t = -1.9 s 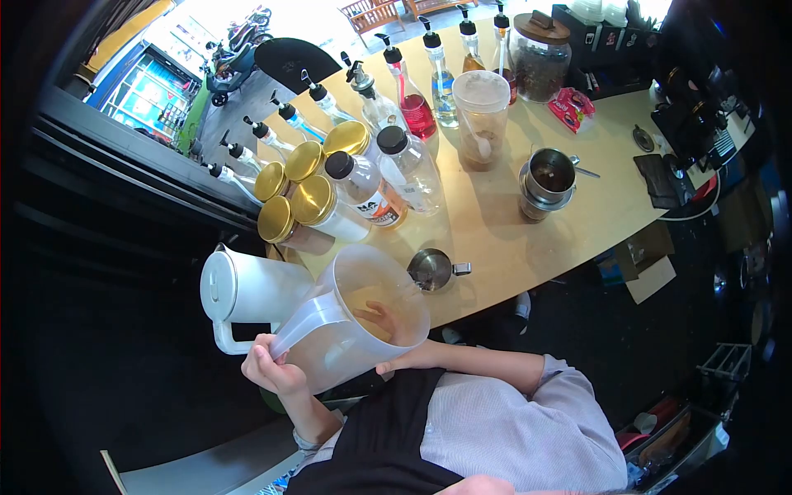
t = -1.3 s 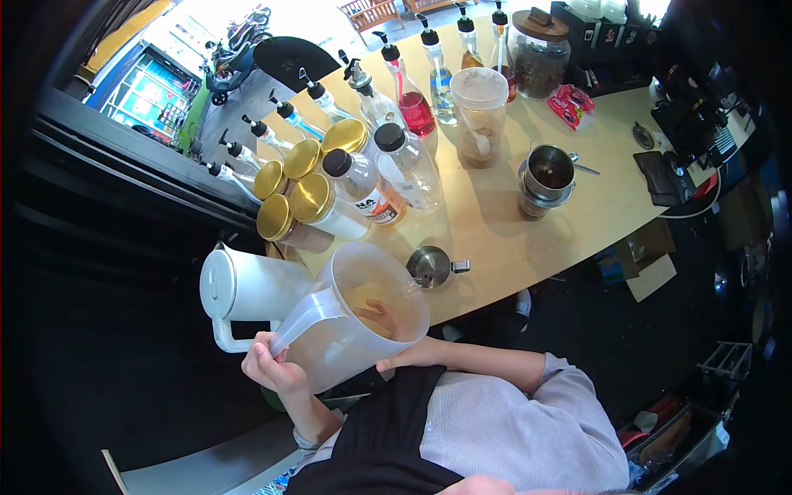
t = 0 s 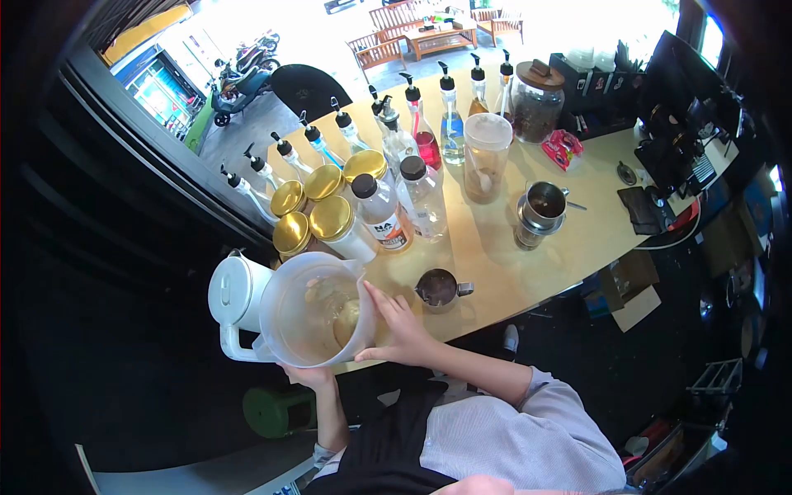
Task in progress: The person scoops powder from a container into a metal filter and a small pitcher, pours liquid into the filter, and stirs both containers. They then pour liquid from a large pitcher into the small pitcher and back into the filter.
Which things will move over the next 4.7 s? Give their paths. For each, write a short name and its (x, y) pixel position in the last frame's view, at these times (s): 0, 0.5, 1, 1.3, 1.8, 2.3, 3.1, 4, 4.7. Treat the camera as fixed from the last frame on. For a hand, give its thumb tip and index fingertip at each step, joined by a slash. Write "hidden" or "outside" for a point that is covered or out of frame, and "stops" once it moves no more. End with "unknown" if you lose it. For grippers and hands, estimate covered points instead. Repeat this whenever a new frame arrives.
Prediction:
small steel pitcher: (437, 290) (437, 290) (437, 291) (451, 289) (512, 277) (577, 247) (590, 178) (568, 164) (565, 163)
left hand: (273, 356)/(272, 328) (343, 380)/(358, 376) (397, 312)/(405, 290) (417, 296)/(429, 276) (473, 273)/(485, 257) (495, 235)/(503, 223) (525, 220)/(517, 208) (517, 212)/(522, 203) (502, 217)/(519, 209)
right hand: (358, 358)/(371, 279) (458, 308)/(479, 292) (459, 274)/(462, 287) (470, 268)/(478, 285) (527, 258)/(535, 273) (586, 228)/(595, 243) (591, 160)/(602, 169) (564, 142)/(581, 153) (560, 143)/(574, 151)

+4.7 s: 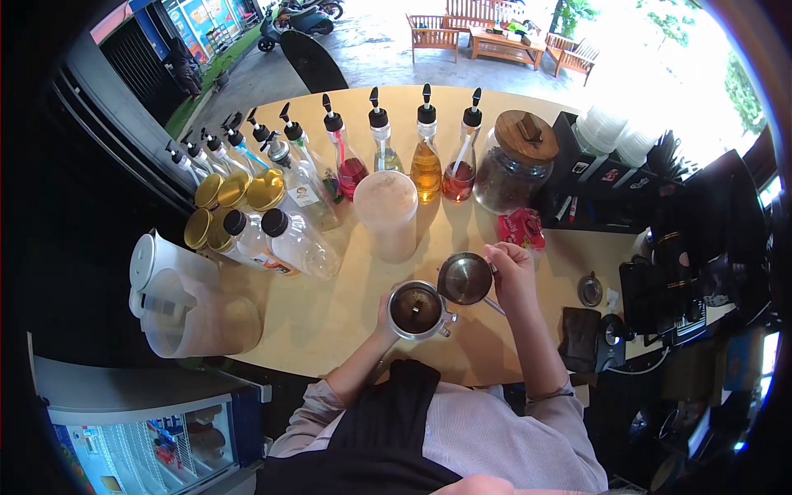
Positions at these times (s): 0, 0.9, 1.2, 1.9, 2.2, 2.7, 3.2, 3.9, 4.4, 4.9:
left hand: (394, 287)/(423, 284) (394, 284)/(422, 282) (392, 286)/(423, 283) (392, 286)/(425, 284) (408, 292)/(427, 284) (407, 291)/(424, 283) (395, 286)/(426, 285) (399, 287)/(422, 285) (413, 292)/(428, 285) (405, 292)/(425, 286)

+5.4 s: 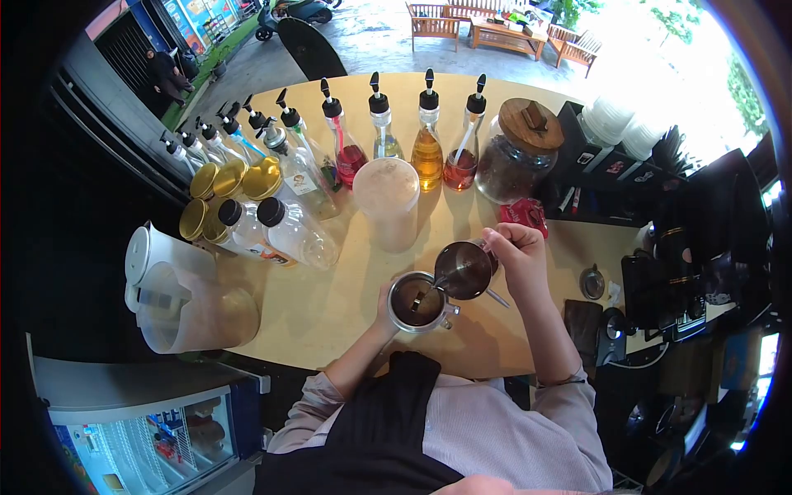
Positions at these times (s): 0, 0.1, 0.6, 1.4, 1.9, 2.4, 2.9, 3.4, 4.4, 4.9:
small steel pitcher: (462, 270) (462, 270) (462, 269) (462, 272) (468, 272) (482, 310) stops
long metal spoon: (494, 296) (494, 296) (494, 296) (494, 296) (494, 296) (494, 296) (503, 297) (499, 274) (487, 246) (482, 257)
left hand: (421, 293)/(425, 272) (423, 296)/(426, 274) (422, 294)/(426, 275) (402, 282)/(425, 276) (396, 283)/(423, 273) (412, 290)/(418, 273) (412, 292)/(421, 279) (418, 300)/(423, 282) (393, 284)/(419, 284) (397, 282)/(424, 283)
right hand: (485, 225)/(507, 253) (485, 225)/(506, 252) (484, 225)/(505, 253) (483, 228)/(504, 254) (488, 232)/(506, 258) (502, 284)/(507, 297) (502, 280)/(504, 282) (495, 277)/(499, 271) (450, 284)/(453, 274) (446, 290)/(447, 279)

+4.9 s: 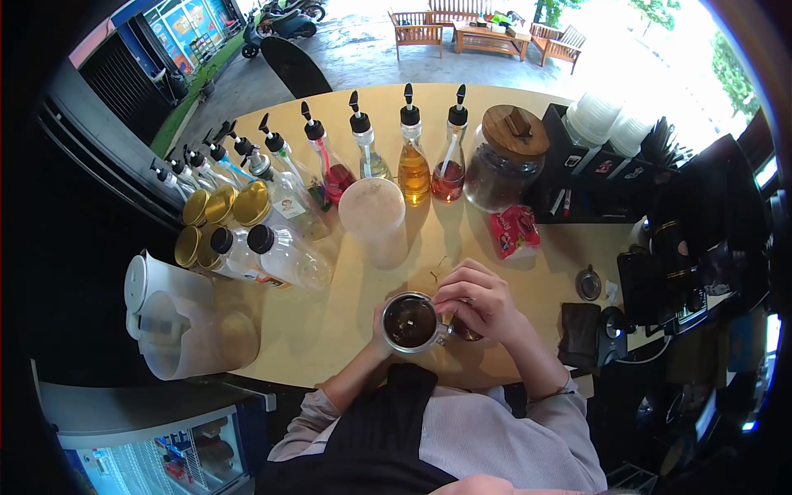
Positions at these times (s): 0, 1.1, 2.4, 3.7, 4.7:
long metal spoon: (442, 303) (431, 331) (404, 331) (436, 317) (441, 323)
right hand: (435, 309)/(436, 297) (436, 333)/(435, 329) (397, 326)/(402, 315) (435, 318)/(438, 309) (434, 328)/(434, 316)

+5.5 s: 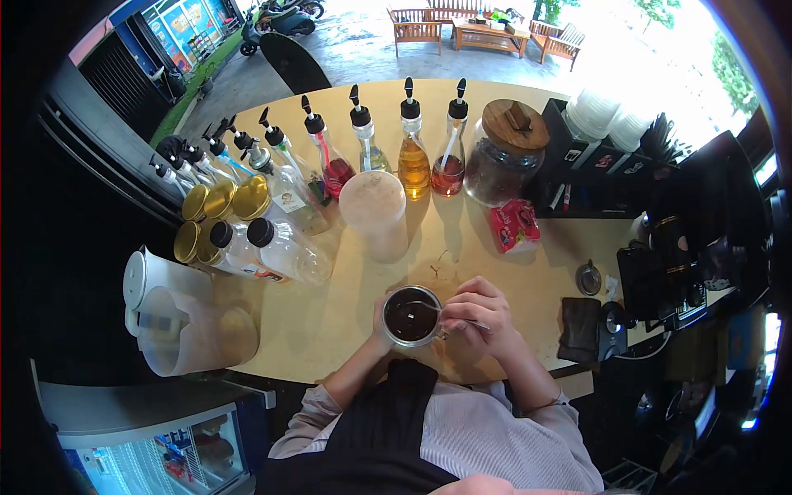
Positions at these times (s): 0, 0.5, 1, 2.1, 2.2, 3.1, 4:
long metal spoon: (450, 314) (478, 280) (484, 259) (470, 266) stops
clear plastic powder container: (376, 217) (376, 217) (376, 217) (376, 217) (376, 217) (376, 217) (352, 229)
round translucent plastic lid: (371, 200) (371, 200) (371, 200) (371, 200) (371, 200) (371, 200) (349, 213)
left hand: (387, 294)/(415, 291) (384, 292)/(413, 288) (394, 296)/(412, 293) (381, 289)/(410, 286) (381, 289)/(410, 287) (384, 288)/(413, 286) (398, 252)/(366, 224)
right hand: (440, 322)/(442, 309) (495, 278)/(489, 273) (504, 244)/(493, 247) (483, 274)/(490, 262) (449, 321)/(456, 280) (420, 346)/(428, 271) (345, 245)/(341, 178)

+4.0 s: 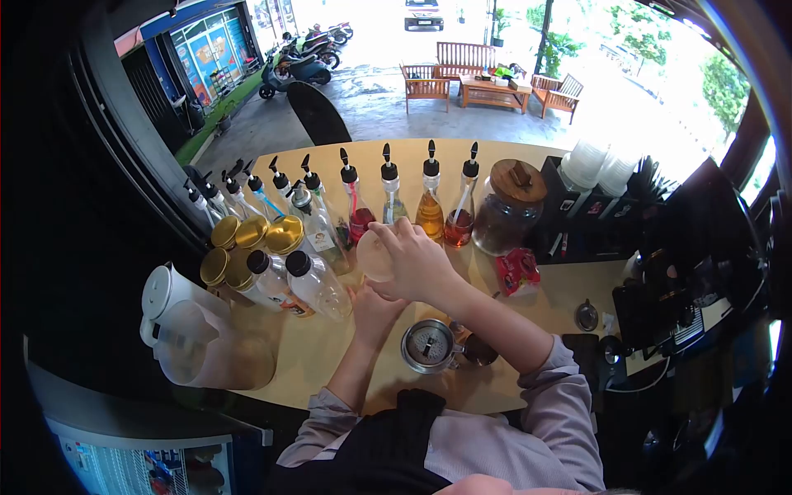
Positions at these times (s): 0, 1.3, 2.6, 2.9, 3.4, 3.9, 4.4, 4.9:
clear plastic powder container: (381, 267) (316, 385) (319, 390) (322, 392) (323, 401) (325, 401) (335, 402) (354, 389)
round translucent plastic lid: (380, 252) (310, 383) (367, 350) stops
small white plastic scoop: hidden hidden (315, 383) hidden hidden hidden (330, 395) (343, 386)
left hand: (417, 290)/(389, 266) (330, 403)/(317, 353) (316, 409)/(311, 363) (315, 412)/(311, 364) (314, 416)/(308, 367) (315, 415)/(308, 368) (322, 413)/(315, 365) (344, 402)/(335, 352)
right hand: (376, 279)/(376, 222) (292, 419)/(284, 367) (288, 413)/(284, 399) (310, 415)/(307, 405) (314, 425)/(312, 420) (315, 433)/(316, 429) (326, 427)/(329, 426) (328, 408)/(332, 404)

